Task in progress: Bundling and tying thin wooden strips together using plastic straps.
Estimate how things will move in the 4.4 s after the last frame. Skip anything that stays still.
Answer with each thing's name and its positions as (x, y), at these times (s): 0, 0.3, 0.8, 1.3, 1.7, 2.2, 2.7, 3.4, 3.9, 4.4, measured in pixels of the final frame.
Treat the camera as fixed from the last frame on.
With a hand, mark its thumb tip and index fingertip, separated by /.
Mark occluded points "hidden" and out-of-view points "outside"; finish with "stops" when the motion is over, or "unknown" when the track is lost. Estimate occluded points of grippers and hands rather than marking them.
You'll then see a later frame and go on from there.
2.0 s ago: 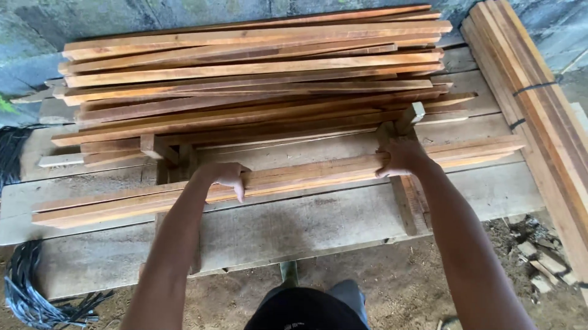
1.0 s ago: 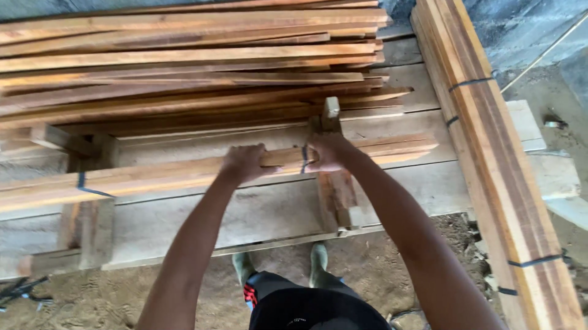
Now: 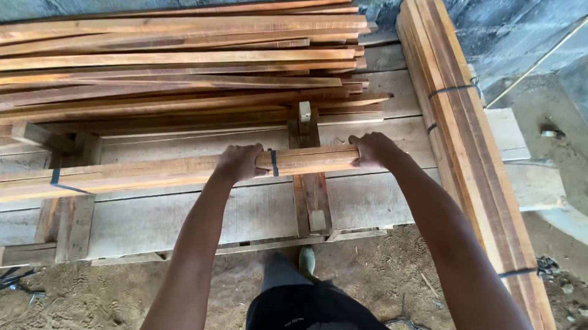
left hand: (266, 175)/(256, 157) (265, 172)/(256, 155) (273, 169)/(255, 157) (273, 169)/(254, 156) (271, 168)/(253, 156) (271, 168)/(254, 157) (272, 172)/(252, 158) (198, 178)/(190, 154) (151, 183)/(133, 165) (146, 183)/(127, 167)
right hand: (355, 166)/(352, 145) (353, 164)/(353, 145) (347, 164)/(364, 148) (363, 164)/(357, 140) (364, 164)/(355, 139) (349, 166)/(356, 145) (289, 173)/(301, 153) (283, 176)/(299, 155) (189, 182)/(208, 161) (178, 181)/(202, 164)

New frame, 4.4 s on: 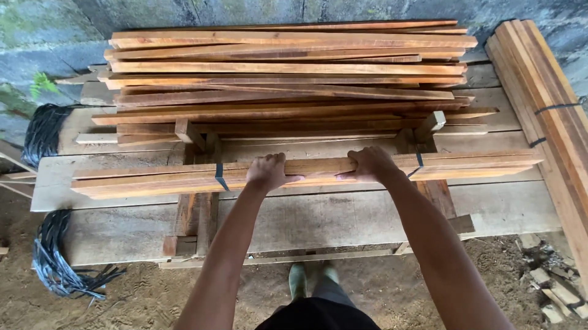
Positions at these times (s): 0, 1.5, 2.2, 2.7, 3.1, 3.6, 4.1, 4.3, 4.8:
strapped bundle of thin wooden strips: (317, 171) (320, 175) (300, 175) (300, 178) (291, 173) (297, 172) (298, 182) (308, 178) (294, 177)
left hand: (299, 181)/(279, 165) (189, 193)/(185, 172) (144, 195)/(143, 175) (152, 192)/(143, 170) (141, 169)/(123, 147) (151, 196)/(137, 165) (91, 164)/(108, 156) (105, 181)/(123, 172) (101, 181)/(111, 181)
right hand: (338, 179)/(352, 164) (292, 184)/(305, 168) (205, 190)/(221, 172) (204, 190)/(220, 172) (207, 180)/(226, 161) (205, 187)/(217, 167) (179, 197)/(186, 168) (166, 196)/(167, 171) (163, 193)/(160, 171)

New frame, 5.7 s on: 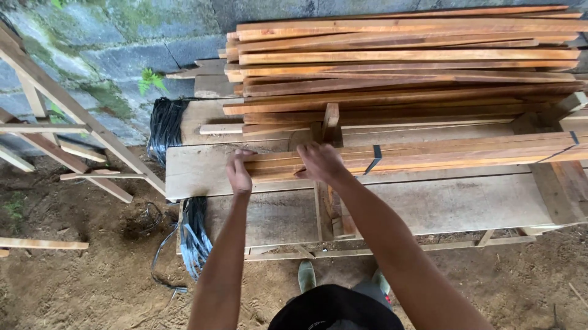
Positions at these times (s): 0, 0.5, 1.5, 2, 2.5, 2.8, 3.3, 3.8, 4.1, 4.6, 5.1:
strapped bundle of thin wooden strips: (473, 153) (480, 153) (456, 148) (455, 149) (456, 149) (449, 152) (458, 163) (446, 147) (445, 148) (450, 152) (454, 149)
left hand: (241, 151)/(254, 152) (320, 148)/(314, 150) (400, 164)/(389, 142) (417, 164)/(407, 143) (422, 162)/(413, 140) (423, 164)/(408, 142) (428, 175)/(407, 156) (409, 157)/(396, 138) (443, 149)/(434, 133) (390, 159)/(381, 141) (406, 160)/(388, 139)
right hand: (302, 175)/(305, 152) (317, 173)/(321, 150) (477, 155)/(489, 136) (477, 157)/(486, 137) (475, 157)/(485, 138) (470, 161)/(470, 139) (479, 168)/(477, 153) (472, 150)/(478, 127) (451, 153)/(446, 134) (503, 151)/(512, 126) (503, 173)/(507, 130)

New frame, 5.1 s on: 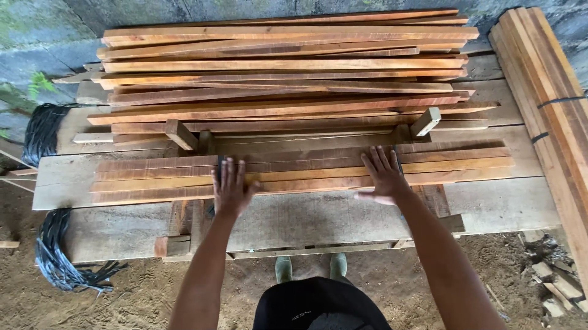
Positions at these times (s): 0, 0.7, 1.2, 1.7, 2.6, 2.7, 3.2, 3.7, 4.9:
strapped bundle of thin wooden strips: (307, 171) (307, 173) (307, 178) (307, 162) (306, 156) (307, 158) (308, 158) (309, 172) (309, 168)
left hand: (256, 182)/(243, 160) (239, 191)/(257, 169) (234, 201)/(256, 172) (230, 168)/(237, 150) (266, 170)/(264, 146) (266, 170)/(265, 147) (269, 171)/(262, 150) (267, 180)/(261, 160) (268, 171)/(264, 153)
right hand: (357, 196)/(361, 154) (374, 187)/(363, 155) (380, 190)/(364, 162) (382, 167)/(382, 146) (352, 169)/(356, 143) (353, 167)/(358, 144) (348, 168)/(356, 147) (354, 186)/(361, 169) (349, 166)/(357, 148)

